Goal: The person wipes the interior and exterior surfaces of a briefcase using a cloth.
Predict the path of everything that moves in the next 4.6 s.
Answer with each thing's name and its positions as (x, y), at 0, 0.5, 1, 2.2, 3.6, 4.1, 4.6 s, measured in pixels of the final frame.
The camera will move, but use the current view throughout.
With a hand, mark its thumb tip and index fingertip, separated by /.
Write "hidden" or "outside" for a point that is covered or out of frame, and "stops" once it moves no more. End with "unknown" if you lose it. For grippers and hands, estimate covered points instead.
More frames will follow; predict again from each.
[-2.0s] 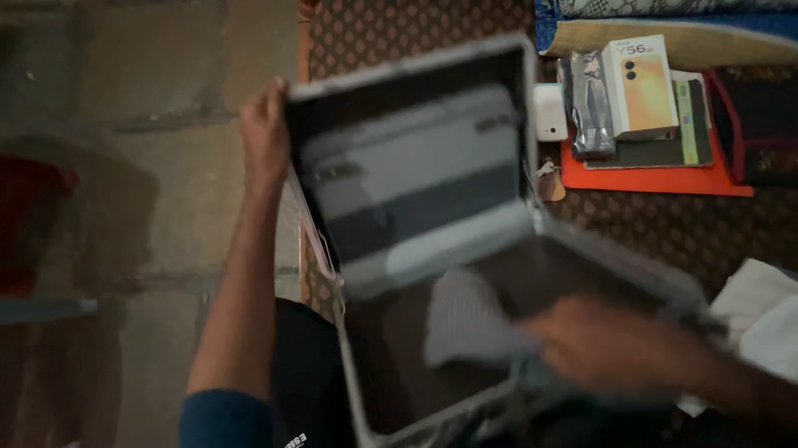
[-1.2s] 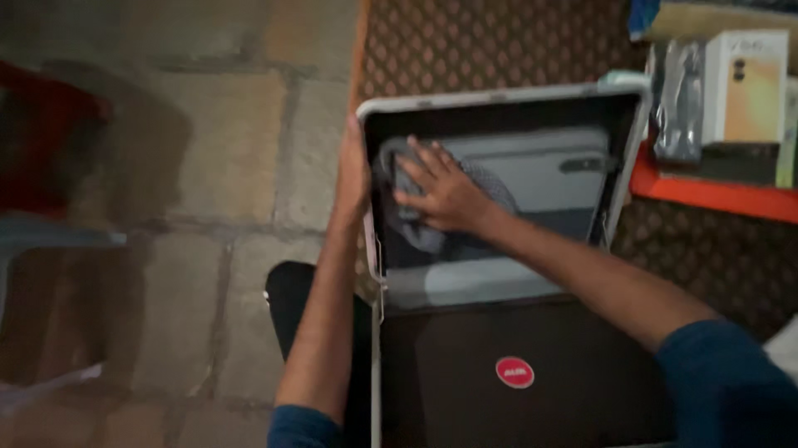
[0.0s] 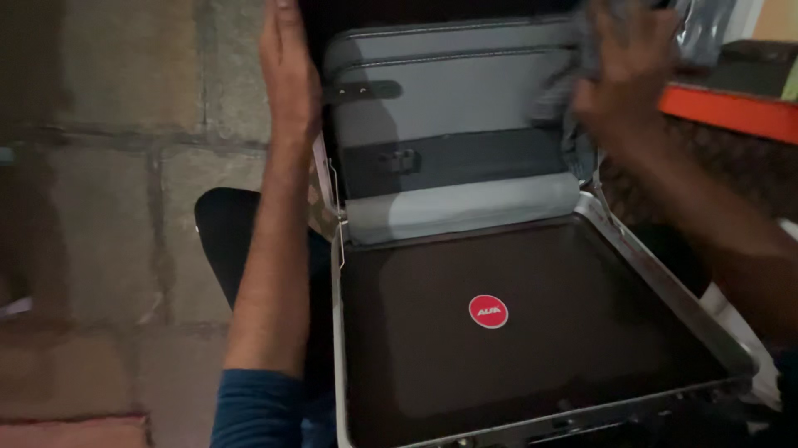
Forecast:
hard-shell briefcase: (474, 224) (487, 212) (483, 217) (492, 219) (481, 219) (481, 218) (475, 222)
blue-grey checked cloth: (580, 81) (445, 77) (456, 57) (466, 172) (504, 180) (474, 222) (471, 224)
left hand: (281, 10)/outside outside (279, 11)/outside (294, 5)/outside (307, 11)/(324, 10) (310, 14)/(323, 15) (329, 39)/(286, 9)
right hand: (601, 76)/(596, 5) (446, 48)/(433, 23) (471, 92)/(445, 52) (431, 188)/(427, 185) (436, 190)/(413, 153) (435, 207)/(432, 194) (445, 221)/(408, 154)

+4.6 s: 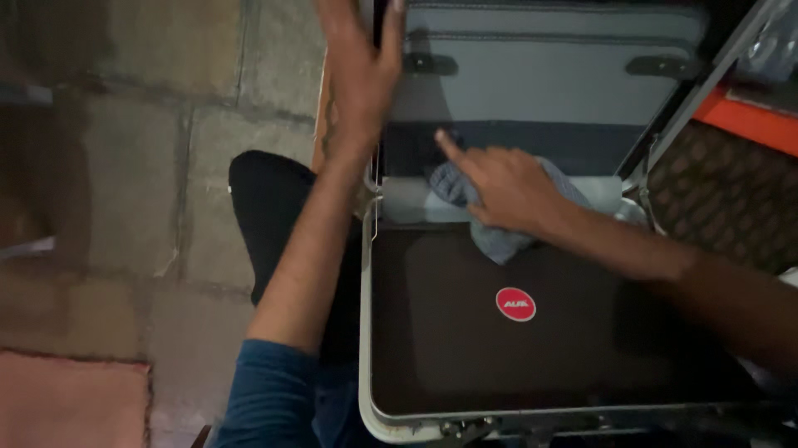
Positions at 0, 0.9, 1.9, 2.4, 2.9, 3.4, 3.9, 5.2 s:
blue-grey checked cloth: (501, 214) (499, 206) (495, 199) (499, 201) (496, 205) (495, 221) (502, 219) (475, 189)
small black plastic pen holder: (446, 143) (436, 145) (442, 148) (441, 148) (442, 150) (436, 170) hidden (400, 155)
left hand: (395, 10)/outside (410, 155)/(411, 145) (429, 181)/(425, 158) (435, 168)/(424, 153) (420, 156)/(428, 143) (417, 175)/(427, 162) (393, 215)/(415, 205) (387, 116)/(426, 116)
right hand: (475, 209)/(447, 138) (482, 192)/(451, 128) (482, 184)/(456, 126) (483, 190)/(459, 131) (480, 195)/(459, 141) (468, 205)/(451, 173) (491, 205)/(462, 181) (483, 163)/(459, 138)

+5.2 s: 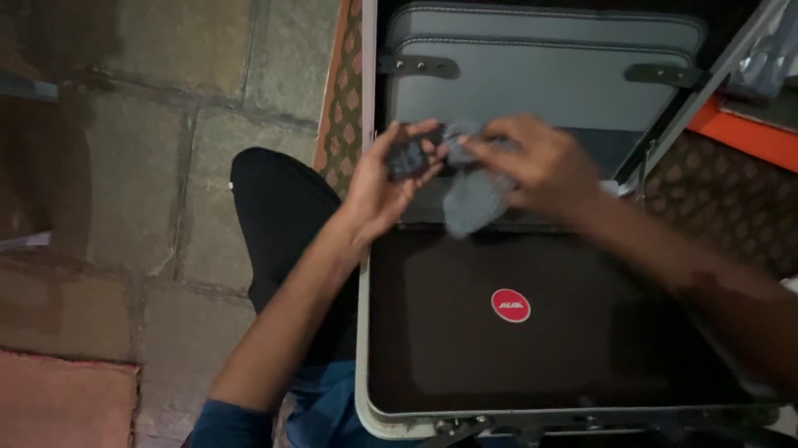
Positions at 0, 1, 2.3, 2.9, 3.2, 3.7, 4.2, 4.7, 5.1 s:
blue-grey checked cloth: (480, 193) (474, 243) (548, 263) stops
small black plastic pen holder: (407, 158) (418, 160) (438, 171) (440, 157) (437, 157) (441, 159) (441, 170) (441, 169) (442, 163)
left hand: (396, 120)/(434, 121) (391, 117)/(441, 129) (410, 175)/(416, 171) (418, 167)/(414, 154) (417, 166)/(414, 154) (414, 168)/(417, 149) (413, 180)/(416, 174) (410, 181)/(423, 161) (420, 177)/(421, 158)
right hand: (489, 168)/(466, 143) (488, 247)/(451, 230) (457, 174)/(465, 160) (455, 160)/(463, 147) (451, 160)/(461, 153) (451, 173)/(460, 144) (461, 174)/(464, 135) (457, 179)/(458, 139) (449, 175)/(457, 144)

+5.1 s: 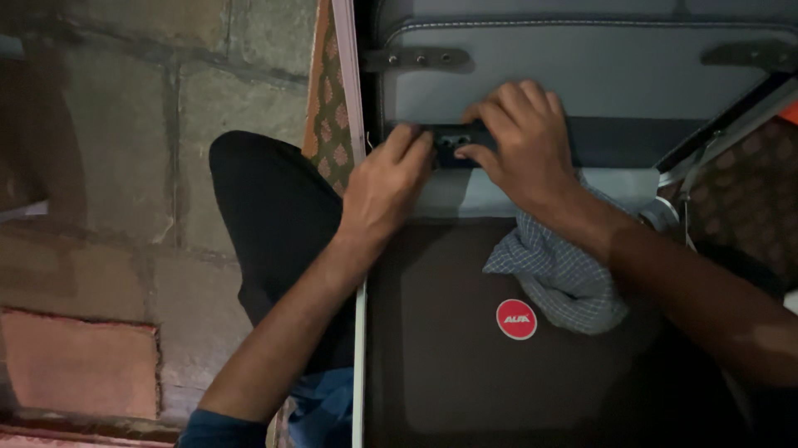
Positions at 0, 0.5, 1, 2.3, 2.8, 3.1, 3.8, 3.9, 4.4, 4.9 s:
hard-shell briefcase: (521, 205) (521, 205) (521, 205) (521, 205) (521, 205) (521, 205) (536, 196) (540, 192) (542, 196) (536, 171)
blue-grey checked cloth: (567, 268) (567, 268) (567, 268) (567, 268) (567, 268) (567, 268) (498, 195) (482, 165) (626, 170) (573, 154)
small black plastic pen holder: (451, 142) (449, 141) (454, 136) (455, 132) (450, 134) (457, 147) (489, 129) stops
left hand: (426, 158)/(427, 136) (426, 149)/(424, 131) (425, 131)/(419, 126) (424, 132)/(419, 118) (417, 118)/(419, 104) (435, 137)/(431, 112) (362, 89)/(379, 70) (367, 88)/(387, 85) (368, 79)/(384, 96) (357, 34)/(370, 39)
right hand: (460, 155)/(470, 120) (458, 152)/(475, 120) (460, 139)/(471, 107) (467, 133)/(468, 100) (466, 135)/(467, 100) (478, 149)/(484, 109) (473, 217)/(436, 172) (435, 207)/(394, 177) (610, 204)/(571, 158) (565, 171)/(535, 133)

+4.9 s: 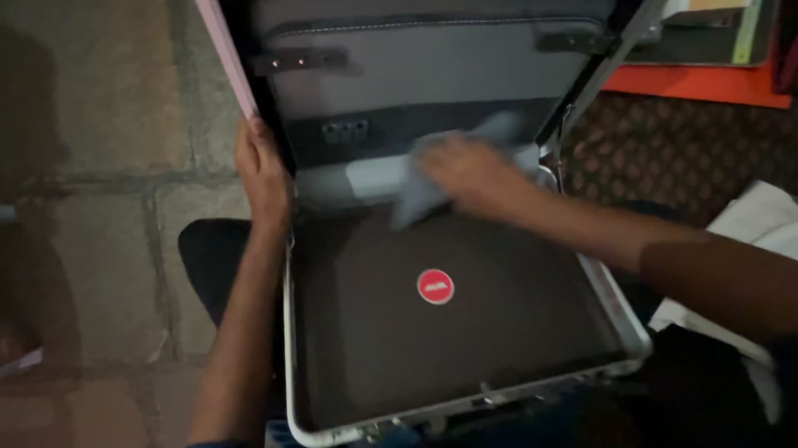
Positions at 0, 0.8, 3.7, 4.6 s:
hard-shell briefcase: (426, 193) (407, 141) (481, 298) (408, 65)
blue-grey checked cloth: (443, 172) (484, 122) (532, 289) (559, 212)
left hand: (255, 121)/(274, 124) (245, 90)/(207, 21) unknown
right hand: (462, 190)/(426, 166) (435, 122)/(440, 94) (488, 243)/(475, 222) (558, 168)/(576, 160)

